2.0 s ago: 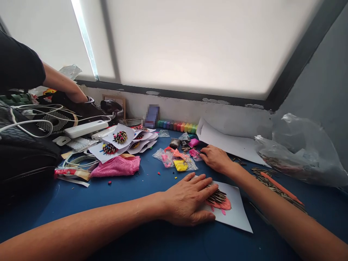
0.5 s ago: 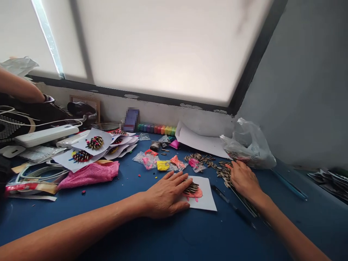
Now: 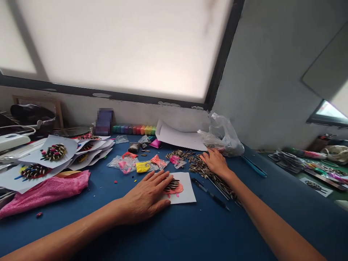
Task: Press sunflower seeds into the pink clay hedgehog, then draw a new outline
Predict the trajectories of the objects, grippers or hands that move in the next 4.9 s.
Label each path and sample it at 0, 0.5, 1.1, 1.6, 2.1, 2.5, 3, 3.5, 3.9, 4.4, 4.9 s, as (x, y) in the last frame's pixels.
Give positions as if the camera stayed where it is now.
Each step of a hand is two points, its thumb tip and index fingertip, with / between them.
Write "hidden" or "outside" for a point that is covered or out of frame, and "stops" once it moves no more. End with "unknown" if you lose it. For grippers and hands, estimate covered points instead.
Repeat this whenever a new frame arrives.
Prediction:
orange sculpting tool: (203, 159) (207, 164) (197, 159) (196, 158) (182, 153) (175, 149) stops
thin metal stick: hidden hidden hidden hidden hidden (192, 171) (188, 164) (203, 158) hidden hidden hidden
pile of sunflower seeds: (202, 170) (202, 168) (195, 168) (200, 170) (191, 168) (177, 154) stops
right hand: (202, 156)/(204, 151) (205, 163)/(206, 157) (197, 163)/(198, 157) (211, 174)/(211, 169) (183, 157)/(182, 151) (196, 167)/(198, 172) (196, 165)/(196, 170) (211, 161)/(210, 166) (185, 166)/(183, 164) (186, 155)/(187, 157) (183, 163)/(181, 167)

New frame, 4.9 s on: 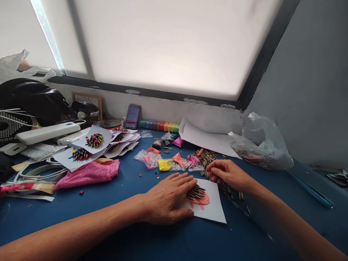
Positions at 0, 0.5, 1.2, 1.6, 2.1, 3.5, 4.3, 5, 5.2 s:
sunflower seed: hidden hidden hidden hidden hidden hidden (211, 181) (207, 193) (206, 194)
right hand: (209, 169)/(207, 173) (207, 166)/(201, 168) (214, 167)/(212, 171) (210, 168)/(208, 171) (209, 167)/(205, 167) (211, 171)/(208, 173) (214, 181)/(210, 184) (213, 195)/(213, 202) (212, 195)/(211, 202)

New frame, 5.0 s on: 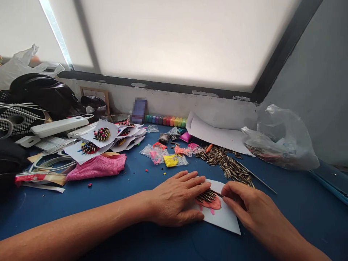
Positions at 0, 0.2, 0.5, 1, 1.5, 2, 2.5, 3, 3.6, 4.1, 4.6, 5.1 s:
sunflower seed: hidden hidden hidden hidden hidden hidden (234, 184) (219, 195) (218, 196) (216, 195) (216, 196) (218, 199)
right hand: (225, 196)/(224, 203) (223, 196)/(222, 203) (222, 196)/(221, 204) (222, 196)/(219, 206) (241, 179)/(237, 180) (238, 183)/(230, 181) (237, 182)/(239, 188) (223, 196)/(222, 203) (222, 196)/(222, 204) (221, 196)/(218, 202) (219, 196)/(221, 208) (235, 184)/(237, 192)

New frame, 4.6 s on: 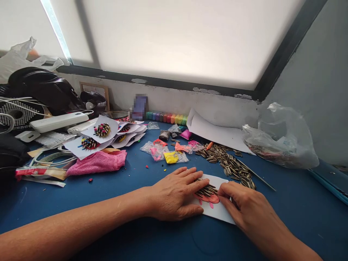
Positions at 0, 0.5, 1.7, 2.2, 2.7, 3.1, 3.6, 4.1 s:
sunflower seed: hidden hidden hidden hidden (232, 178) (219, 196) stops
right hand: (219, 192)/(221, 204) (235, 181)/(236, 189) (234, 180)/(234, 188) (232, 179)/(229, 184) (234, 179)/(235, 186) (224, 194)/(224, 202) (224, 193)/(221, 200) (242, 176)/(237, 177)

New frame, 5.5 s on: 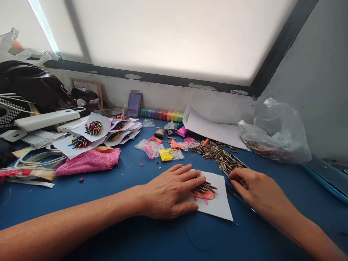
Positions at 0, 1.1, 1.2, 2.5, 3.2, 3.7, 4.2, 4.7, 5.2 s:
sunflower seed: (229, 178) (213, 190) (212, 190) hidden hidden hidden hidden hidden hidden
sunflower seed: hidden hidden hidden (237, 179) (216, 194) (214, 191) stops
right hand: (231, 180)/(229, 183) (217, 191)/(217, 199) (217, 191)/(217, 199) (237, 175)/(241, 184) (219, 195)/(219, 200) (217, 191)/(218, 202) (218, 191)/(220, 202) (219, 189)/(221, 199) (252, 171)/(250, 178)

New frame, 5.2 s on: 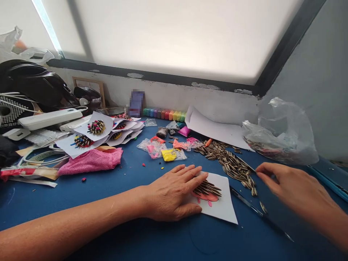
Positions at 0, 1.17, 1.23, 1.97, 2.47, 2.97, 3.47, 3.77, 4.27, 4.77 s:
sunflower seed: hidden hidden hidden hidden (248, 182) (238, 180) (218, 195) (217, 194) hidden hidden
right hand: (257, 173)/(255, 180) (235, 176)/(233, 179) (234, 177)/(233, 176) (256, 177)/(256, 183) (254, 188)/(252, 192) (236, 181)/(235, 185) (220, 195)/(222, 205) (238, 176)/(236, 179) (234, 170)/(225, 167) (240, 169)/(237, 171)

